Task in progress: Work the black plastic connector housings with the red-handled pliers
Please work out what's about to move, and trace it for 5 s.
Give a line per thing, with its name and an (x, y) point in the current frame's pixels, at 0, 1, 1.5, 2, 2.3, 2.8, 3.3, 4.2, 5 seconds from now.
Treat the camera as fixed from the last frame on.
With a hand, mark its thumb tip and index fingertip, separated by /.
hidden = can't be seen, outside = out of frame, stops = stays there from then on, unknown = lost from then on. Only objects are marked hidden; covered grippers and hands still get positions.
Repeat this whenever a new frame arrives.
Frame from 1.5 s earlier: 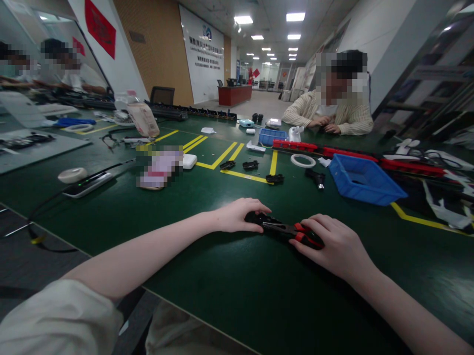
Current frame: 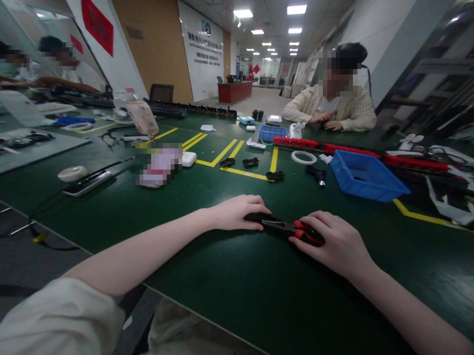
red-handled needle-nose pliers: (295, 231) (297, 229) (293, 229) (296, 229) (294, 229) (293, 229) (301, 227) (304, 217) (308, 223)
right hand: (296, 238)/(301, 224) (295, 237)/(300, 224) (293, 238)/(299, 225) (296, 241)/(302, 224) (293, 241)/(300, 224) (294, 238)/(300, 225) (299, 237)/(305, 218) (323, 223)/(309, 213) (317, 237)/(316, 207)

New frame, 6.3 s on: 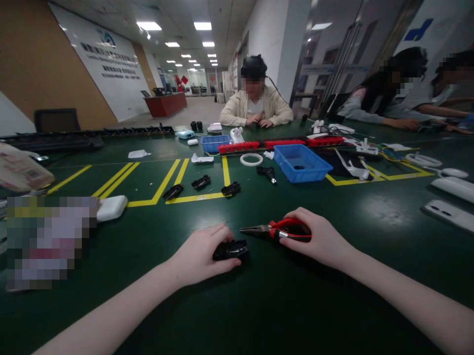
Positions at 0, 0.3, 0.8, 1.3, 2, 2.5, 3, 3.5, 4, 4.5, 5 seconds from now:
red-handled needle-nose pliers: (273, 231) (275, 240) (271, 249) (268, 249) (268, 250) (268, 248) stops
left hand: (238, 261)/(232, 246) (238, 263)/(233, 248) (238, 265)/(227, 252) (238, 265)/(228, 253) (238, 264)/(227, 252) (238, 263)/(227, 251) (238, 264)/(226, 253) stops
right hand: (280, 238)/(282, 223) (286, 250)/(282, 224) (284, 261)/(278, 230) (282, 258)/(276, 231) (282, 261)/(276, 232) (281, 259)/(277, 232) (280, 259)/(275, 232) (280, 257)/(274, 231) (277, 260)/(274, 235) (276, 265)/(273, 237) (277, 258)/(273, 232)

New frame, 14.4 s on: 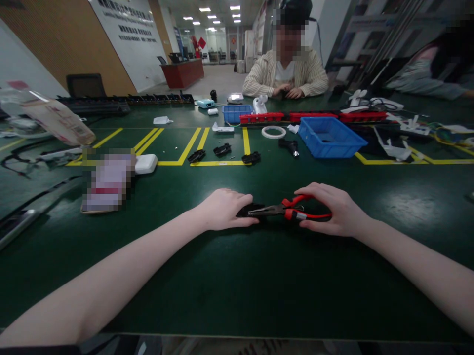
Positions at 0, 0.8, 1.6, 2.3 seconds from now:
red-handled needle-nose pliers: (286, 209) (286, 211) (290, 207) (289, 196)
left hand: (257, 221)/(245, 212) (257, 222)/(246, 211) (258, 222)/(247, 208) (250, 232)/(237, 210)
right hand: (300, 220)/(294, 196) (299, 223)/(296, 194) (305, 217)/(300, 189) (300, 207)/(299, 183)

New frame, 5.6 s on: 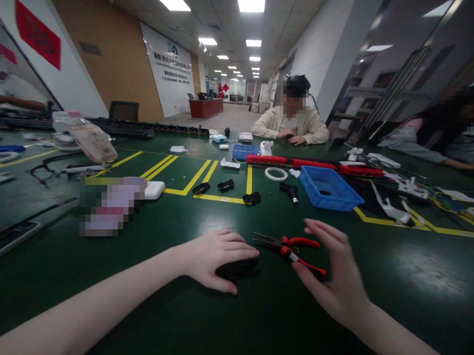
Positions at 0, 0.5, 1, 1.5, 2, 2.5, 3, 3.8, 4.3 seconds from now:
red-handled needle-nose pliers: (285, 247) (285, 247) (287, 247) (277, 265) (274, 267) (272, 268) (276, 267) stops
left hand: (237, 298)/(261, 256) (233, 303)/(248, 258) (236, 303)/(242, 261) (242, 300)/(252, 249) (243, 299)/(251, 249) (244, 294)/(248, 248) (250, 289)/(247, 247) (238, 284)/(248, 246) (238, 284)/(247, 247)
right hand: (293, 264)/(299, 227) (283, 255)/(287, 240) (285, 260)/(289, 240) (278, 277)/(279, 252) (275, 280)/(277, 257) (271, 285)/(277, 261) (272, 284)/(277, 258) (271, 284)/(277, 260) (274, 281)/(278, 259)

